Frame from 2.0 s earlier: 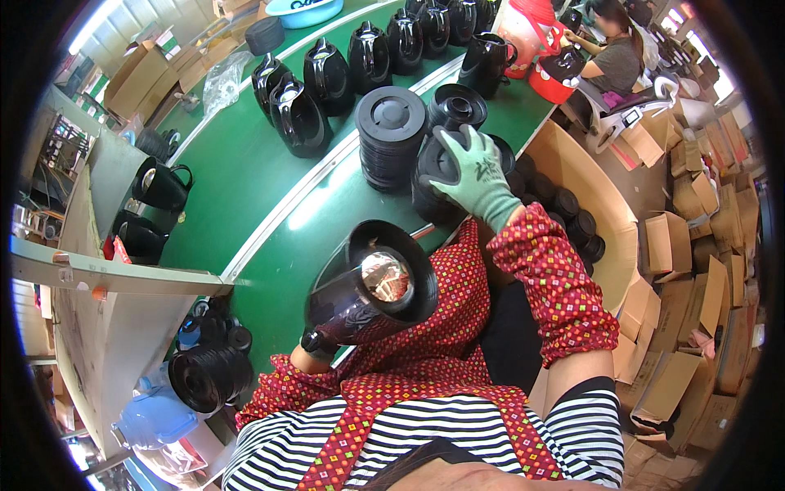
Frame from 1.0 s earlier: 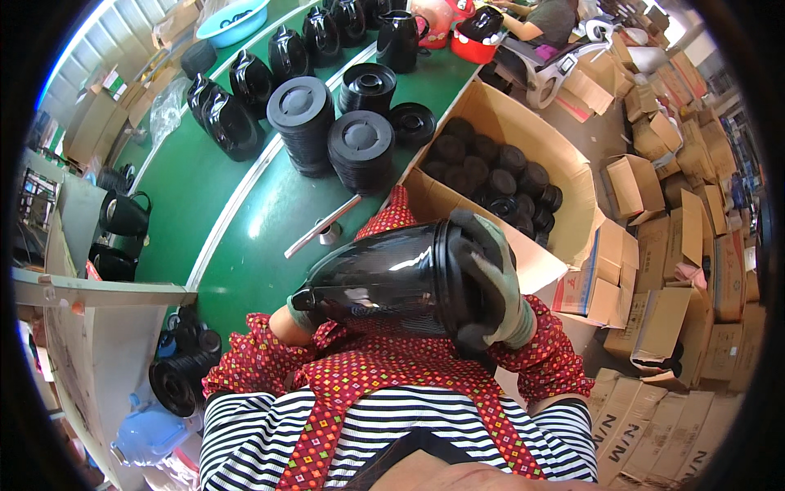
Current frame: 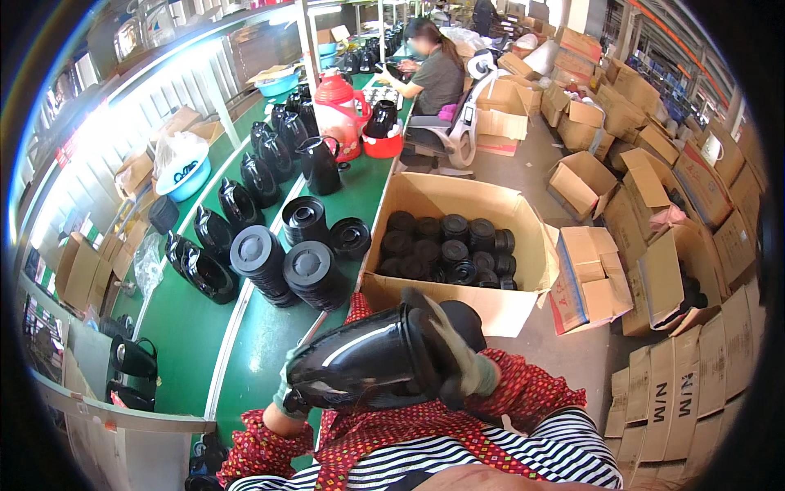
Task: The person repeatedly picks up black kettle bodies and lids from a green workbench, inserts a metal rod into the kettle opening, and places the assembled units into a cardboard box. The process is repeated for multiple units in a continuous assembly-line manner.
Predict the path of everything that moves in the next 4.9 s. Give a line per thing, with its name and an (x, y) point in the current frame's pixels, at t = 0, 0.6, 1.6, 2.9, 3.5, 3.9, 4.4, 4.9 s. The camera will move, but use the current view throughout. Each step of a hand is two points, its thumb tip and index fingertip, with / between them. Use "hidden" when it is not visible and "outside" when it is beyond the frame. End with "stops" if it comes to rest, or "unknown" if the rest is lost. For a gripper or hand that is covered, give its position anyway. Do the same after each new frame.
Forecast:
glossy black kettle body: (358, 361) (375, 366) (352, 371) (376, 352) (396, 358) (423, 365) (406, 346) (417, 337)
round black base lid: (424, 349) (449, 352) (410, 356) hidden hidden (421, 324) (401, 329) hidden
metal T-handle socket wrench: (313, 329) (313, 329) (313, 329) (313, 329) (313, 329) (313, 338) (362, 292) hidden
left hand: (339, 365)/(330, 322) (324, 347)/(325, 312) (356, 373)/(356, 337) (366, 389)/(377, 350) (404, 400)/(379, 362) (308, 366)/(293, 329) (338, 336)/(342, 299) (406, 300)/(421, 276)
right hand: (444, 365)/(411, 295) (443, 346)/(418, 313) (408, 406)/(388, 325) (406, 384)/(380, 352) (444, 314)/(419, 314) (412, 327)/(422, 315) (415, 334)/(402, 319) (397, 307)/(391, 299)

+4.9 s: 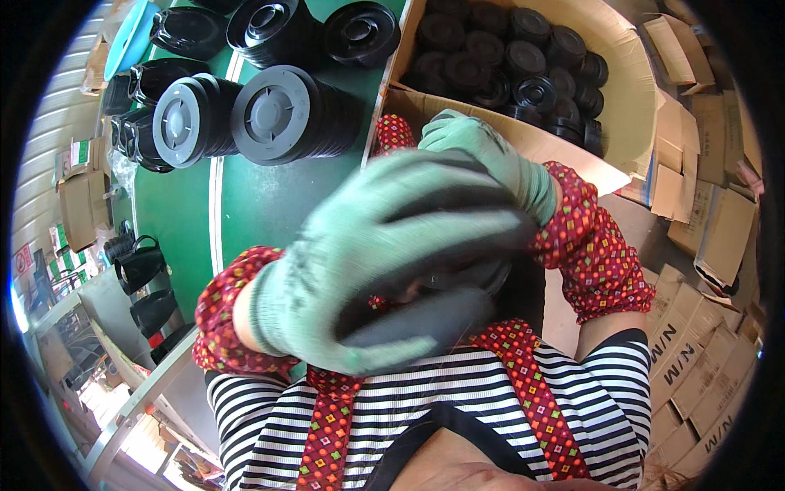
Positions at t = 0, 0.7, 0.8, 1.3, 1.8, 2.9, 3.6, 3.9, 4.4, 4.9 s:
glossy black kettle body: (472, 280) (472, 280) (472, 280) (472, 280) (472, 280) (472, 280) (472, 280) (440, 324) (398, 251) (163, 218)
round black base lid: hidden hidden hidden (435, 269) (476, 269) (410, 243) (462, 254) (442, 240) (464, 142) hidden
metal T-handle socket wrench: hidden hidden hidden (451, 226) (485, 234) (435, 226) (383, 243) (285, 229) (282, 236) (282, 236)
left hand: (454, 306)/(499, 213) (518, 312)/(547, 201) (528, 299)/(530, 187) (440, 183)/(455, 150) (448, 243)/(459, 210) (482, 382)/(510, 341) (403, 250)/(414, 203) (318, 209)/(311, 180) (380, 329)/(340, 263) (188, 229)/(192, 224)
right hand: (431, 187)/(420, 168) (438, 211)/(421, 186) (427, 210)/(409, 187) (474, 267)/(471, 193) (476, 175)/(456, 167) (420, 222)/(408, 201) (496, 156)/(465, 119) (468, 294)/(457, 226) (501, 161)/(457, 142) (351, 239)/(331, 212)

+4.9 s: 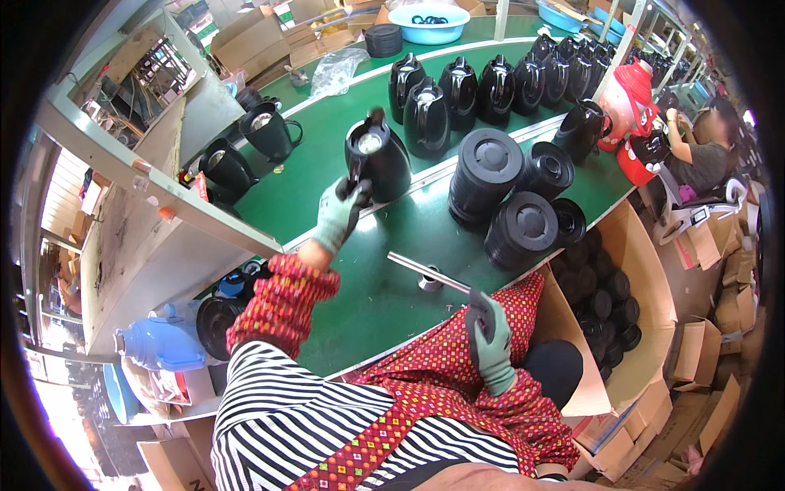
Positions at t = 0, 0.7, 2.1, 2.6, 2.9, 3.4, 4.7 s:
glossy black kettle body: (378, 160) (389, 135) stops
glossy black kettle body: (269, 133) (271, 132) (501, 363) (427, 363) (418, 330) (437, 312) (523, 388)
round black base lid: (530, 221) (530, 221) (530, 221) (530, 221) (524, 219) (523, 299) (561, 404)
left hand: (367, 186)/(364, 185) (274, 134)/(251, 124) (409, 339)/(416, 298) (429, 358)/(454, 333) (408, 319)/(430, 303) (421, 294)/(448, 295) (474, 352)/(481, 311)
right hand: (470, 320)/(476, 294) (449, 339)/(453, 312) (462, 345)/(465, 293) (485, 335)/(484, 279) (490, 240)/(524, 188) (501, 332)/(543, 264) (580, 361)/(544, 344)

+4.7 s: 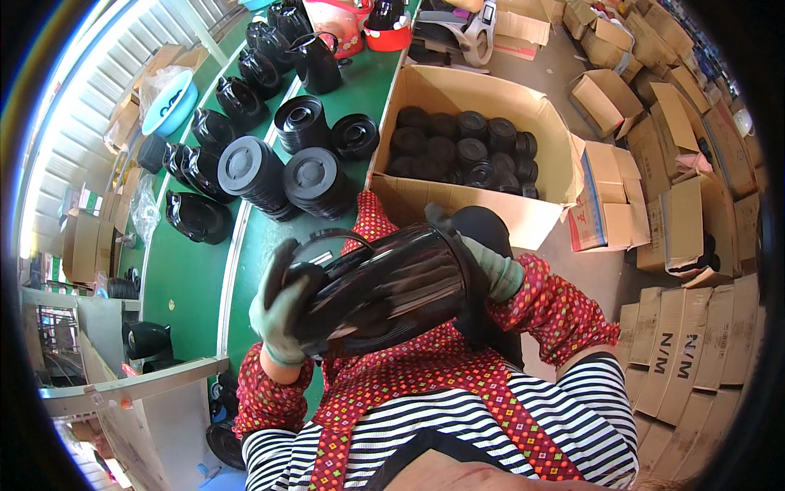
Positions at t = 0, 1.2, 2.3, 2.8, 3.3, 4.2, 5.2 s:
glossy black kettle body: (380, 292) (357, 285) (370, 271) (405, 261) (407, 259) (417, 290) hidden
round black base lid: (461, 263) (420, 267) hidden hidden hidden (408, 249) (397, 227)
metal T-handle socket wrench: (316, 260) (316, 260) (316, 260) (316, 260) (316, 260) (307, 269) (418, 224)
left hand: (336, 301)/(304, 272) (370, 293)/(376, 260) (345, 267)/(337, 222) (396, 309)/(400, 253) (410, 310)/(392, 267) (295, 301)/(293, 271) (515, 252)/(508, 221)
right hand: (432, 218)/(396, 238) (440, 347)/(388, 252) (387, 306)/(372, 226) (421, 299)/(405, 230) (446, 248)/(444, 217) (413, 258)/(397, 235) (391, 220)/(391, 235)

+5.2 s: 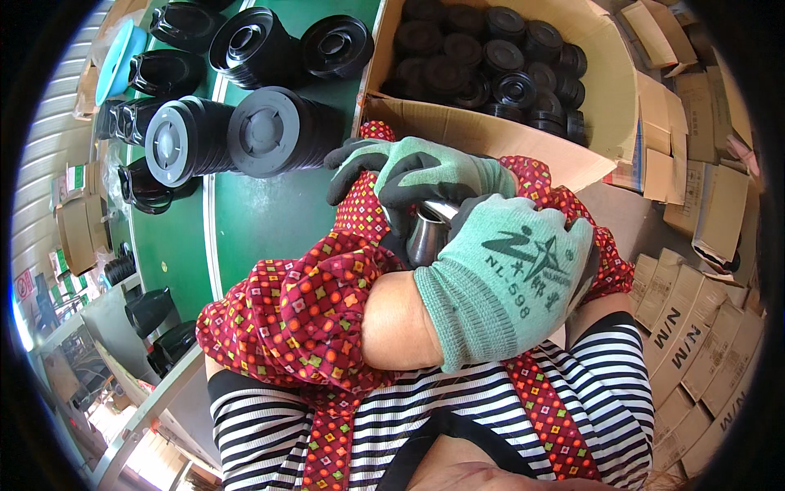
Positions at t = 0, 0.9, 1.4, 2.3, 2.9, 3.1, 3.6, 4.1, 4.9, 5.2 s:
glossy black kettle body: hidden (427, 302) (427, 302) (357, 226) (144, 234) (138, 198) (139, 183) stops
glossy black kettle body: (150, 312) (150, 312) (150, 312) (150, 312) (150, 312) (150, 312) (150, 312) (152, 280) (286, 316) (331, 309)
round black base lid: (400, 236) (424, 272) (414, 256) hidden hidden hidden hidden hidden hidden hidden
metal T-handle socket wrench: (434, 218) (414, 206) (426, 210) (287, 250) stops
left hand: (566, 287)/(569, 230) (402, 216)/(414, 151) (414, 193)/(429, 161) (314, 321)/(263, 273) (158, 235)/(163, 235) (146, 190)/(151, 190) (138, 263)/(131, 296) (151, 269)/(145, 285) (263, 357)/(215, 337) (316, 331)/(292, 234)
right hand: (392, 209)/(393, 221) (416, 243)/(423, 182) (451, 245)/(445, 189) (410, 133)/(360, 135) (328, 267)/(305, 243) (328, 267)/(306, 245) (329, 266)/(308, 249) (325, 266)/(307, 251) (317, 287)/(304, 244) (418, 264)/(378, 250)

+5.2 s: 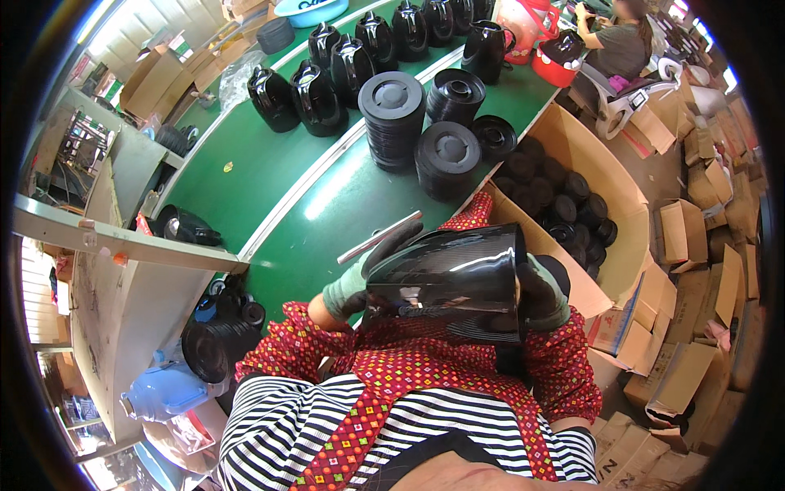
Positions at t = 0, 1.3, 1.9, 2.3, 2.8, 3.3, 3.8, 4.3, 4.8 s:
glossy black kettle body: (444, 277) (433, 270) (490, 258) (471, 272) (495, 278) (492, 290) (502, 264) (454, 286) (472, 269)
round black base lid: (449, 149) (514, 257) (563, 265) (550, 285) (575, 297) (576, 307) (567, 287) (541, 304) (560, 293)
left hand: (401, 297)/(413, 223) (426, 248)/(452, 245) (445, 268)/(433, 211) (448, 264)/(463, 240) (435, 267)/(438, 221) (445, 265)/(455, 229) (451, 241)/(463, 206) (428, 272)/(447, 249) (415, 242)/(428, 223)
right hand: (522, 272)/(486, 262) (494, 298)/(509, 220) (555, 250)/(545, 212) (507, 323)/(540, 243) (551, 312)/(570, 235) (578, 311)/(559, 242) (577, 278)/(555, 230) (506, 362)/(537, 260) (544, 293)/(550, 242)

